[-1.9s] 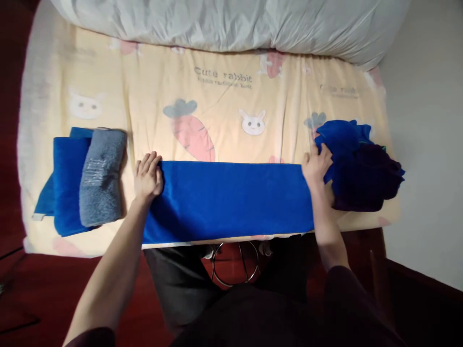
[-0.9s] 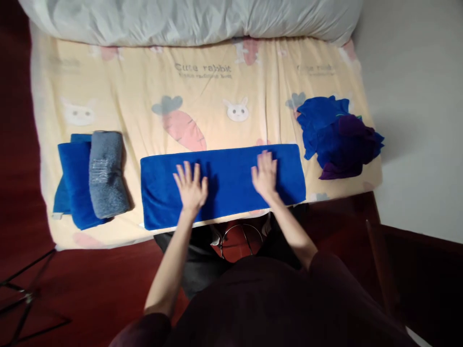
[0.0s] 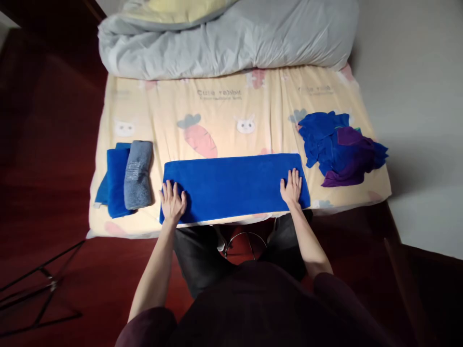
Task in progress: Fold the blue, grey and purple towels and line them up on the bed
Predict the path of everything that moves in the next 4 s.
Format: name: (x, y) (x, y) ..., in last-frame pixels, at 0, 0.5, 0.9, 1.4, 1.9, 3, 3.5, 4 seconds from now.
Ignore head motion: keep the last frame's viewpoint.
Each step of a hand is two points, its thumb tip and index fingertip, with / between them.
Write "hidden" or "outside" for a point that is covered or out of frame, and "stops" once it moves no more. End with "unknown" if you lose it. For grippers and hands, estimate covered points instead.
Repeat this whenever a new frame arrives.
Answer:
blue towel: (234, 187) (234, 187) (234, 187) (234, 187) (236, 187) (237, 188) (226, 198) (199, 147)
left hand: (186, 190)/(178, 179) (182, 167)/(173, 157) (225, 208)/(222, 199) (244, 218)/(243, 216) (243, 212)/(243, 213) (241, 219)/(244, 220) (149, 184)/(158, 188) outside
right hand: (281, 179)/(287, 169) (289, 164)/(293, 155) (263, 158)/(259, 152) (233, 160)/(231, 160) (232, 158)/(231, 155) (234, 149)/(233, 148) (254, 120)/(258, 121) (336, 65)/(322, 52)

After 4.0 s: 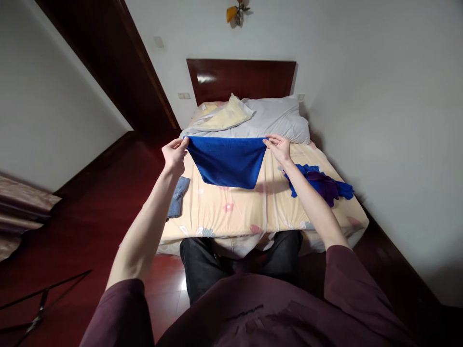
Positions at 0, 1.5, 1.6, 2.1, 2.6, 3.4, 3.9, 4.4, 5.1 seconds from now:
blue towel: (227, 160) (241, 171) (241, 179) (242, 201) (242, 204) (243, 208) (243, 210) (243, 210) (242, 207)
left hand: (190, 134)/(188, 141) (213, 174)/(212, 175) (216, 194)/(215, 195) unknown
right hand: (261, 139)/(264, 137) (272, 176)/(276, 173) (268, 192)/(272, 190) (264, 215)/(270, 217) (265, 221)/(270, 222) (260, 201)/(265, 201) (255, 186)/(258, 186) (257, 184)/(258, 185) (257, 183)/(257, 184)

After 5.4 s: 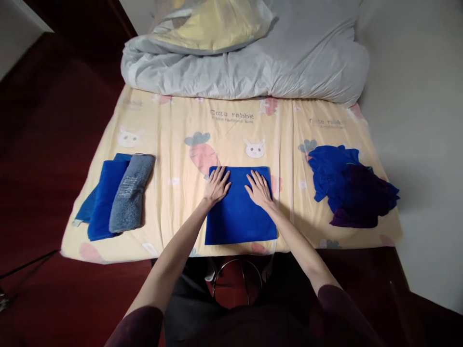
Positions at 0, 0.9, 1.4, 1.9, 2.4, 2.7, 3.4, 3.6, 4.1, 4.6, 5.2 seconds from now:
blue towel: (241, 204) (241, 204) (242, 206) (242, 214) (240, 208) stops
left hand: (229, 180)/(228, 169) (216, 243)/(214, 226) (209, 244)/(210, 247) (206, 255)/(203, 255) (211, 246)/(209, 235) (209, 240)/(207, 234) (205, 238)/(205, 236) (206, 239)/(205, 238) (206, 240)/(206, 239) (205, 244)/(204, 237) (217, 250)/(231, 233)
right hand: (249, 183)/(250, 172) (266, 233)/(270, 218) (275, 239)/(275, 242) (273, 252)/(277, 251) (270, 245)/(273, 241) (271, 239)/(273, 237) (273, 235)/(273, 234) (274, 235)/(273, 235) (274, 234)/(272, 235) (274, 236)/(273, 236) (266, 247)/(256, 237)

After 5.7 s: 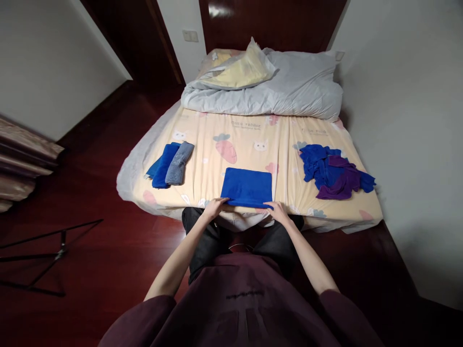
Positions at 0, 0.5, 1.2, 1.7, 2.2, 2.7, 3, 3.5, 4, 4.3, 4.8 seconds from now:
left hand: (221, 205)/(230, 199) (224, 198)/(224, 196) (222, 196)/(222, 196) (222, 197)/(222, 197) (223, 197)/(223, 197) (222, 196)/(222, 197) (223, 197)/(222, 197) (222, 198)/(222, 194) (228, 203)/(236, 195) (226, 202)/(234, 196) (224, 196)/(225, 193)
right hand: (268, 207)/(262, 203) (265, 202)/(268, 200) (268, 199)/(269, 200) (268, 198)/(269, 200) (269, 199)/(271, 198) (271, 199)/(271, 202) (271, 199)/(271, 202) (271, 201)/(271, 198) (265, 207)/(260, 198) (268, 205)/(261, 198) (267, 199)/(267, 197)

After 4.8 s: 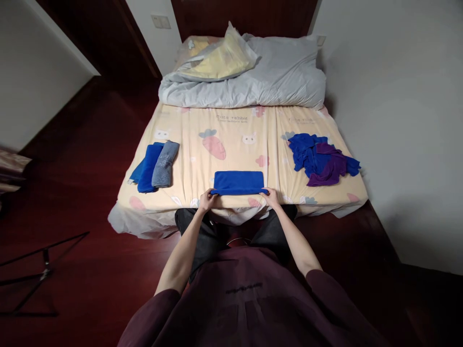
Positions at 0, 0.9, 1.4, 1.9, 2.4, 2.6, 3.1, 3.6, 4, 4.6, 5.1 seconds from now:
left hand: (216, 194)/(217, 191) (215, 191)/(215, 188) (213, 191)/(214, 189) (213, 193)/(213, 191) (213, 193)/(213, 192) (214, 193)/(214, 191) (220, 196)/(222, 187) (220, 198)/(226, 188) (219, 199)/(226, 189) (215, 202)/(224, 194) (215, 196)/(214, 192)
right hand: (260, 192)/(260, 190) (261, 189)/(261, 187) (262, 190)/(262, 191) (262, 190)/(265, 195) (258, 189)/(265, 196) (259, 191)/(263, 194) (257, 193)/(253, 190) (256, 200)/(250, 190) (258, 198)/(250, 191) (260, 201)/(252, 193) (259, 193)/(260, 190)

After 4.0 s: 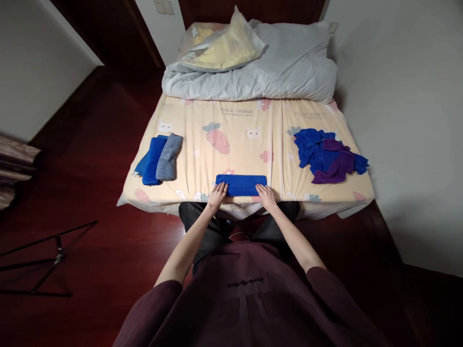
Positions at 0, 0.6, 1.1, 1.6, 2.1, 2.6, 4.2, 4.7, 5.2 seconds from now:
blue towel: (241, 185) (241, 188) (242, 185) (240, 189) (241, 187) (238, 188) (165, 163) stops
left hand: (223, 194)/(229, 184) (219, 197)/(227, 189) (218, 190)/(218, 186) (216, 188)/(215, 185) (216, 185)/(215, 182) (233, 193)/(233, 195) (169, 166)/(163, 158) stops
right hand: (261, 194)/(254, 187) (264, 197)/(255, 189) (263, 189)/(263, 186) (262, 185)/(266, 187) (264, 186)/(265, 183) (254, 188)/(249, 186) unknown

